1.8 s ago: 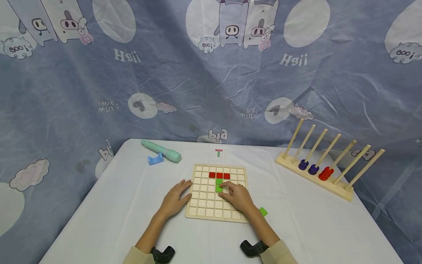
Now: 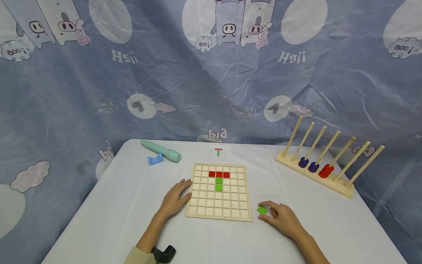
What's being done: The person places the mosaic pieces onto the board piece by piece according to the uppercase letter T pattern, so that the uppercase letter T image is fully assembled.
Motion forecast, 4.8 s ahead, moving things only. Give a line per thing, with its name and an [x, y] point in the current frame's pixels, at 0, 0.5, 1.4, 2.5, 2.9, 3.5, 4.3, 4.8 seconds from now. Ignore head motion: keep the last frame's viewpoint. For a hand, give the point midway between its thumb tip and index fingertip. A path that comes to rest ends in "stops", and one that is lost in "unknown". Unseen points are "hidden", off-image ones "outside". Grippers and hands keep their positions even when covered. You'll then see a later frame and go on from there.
green square mosaic tile: [262, 210] [262, 210] [264, 211] [263, 211] [260, 207] [233, 198] [218, 195] [218, 194]
right hand: [263, 212] [263, 212] [268, 213] [268, 212] [264, 209] [238, 199] [223, 195] [223, 196]

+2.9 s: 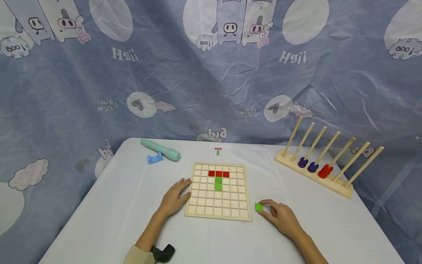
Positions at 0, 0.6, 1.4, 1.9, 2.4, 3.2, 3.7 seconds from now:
green square mosaic tile: [259, 207] [233, 198] [218, 194] stops
right hand: [264, 208] [238, 199] [223, 195] [222, 195] [222, 195] [240, 181] [283, 132]

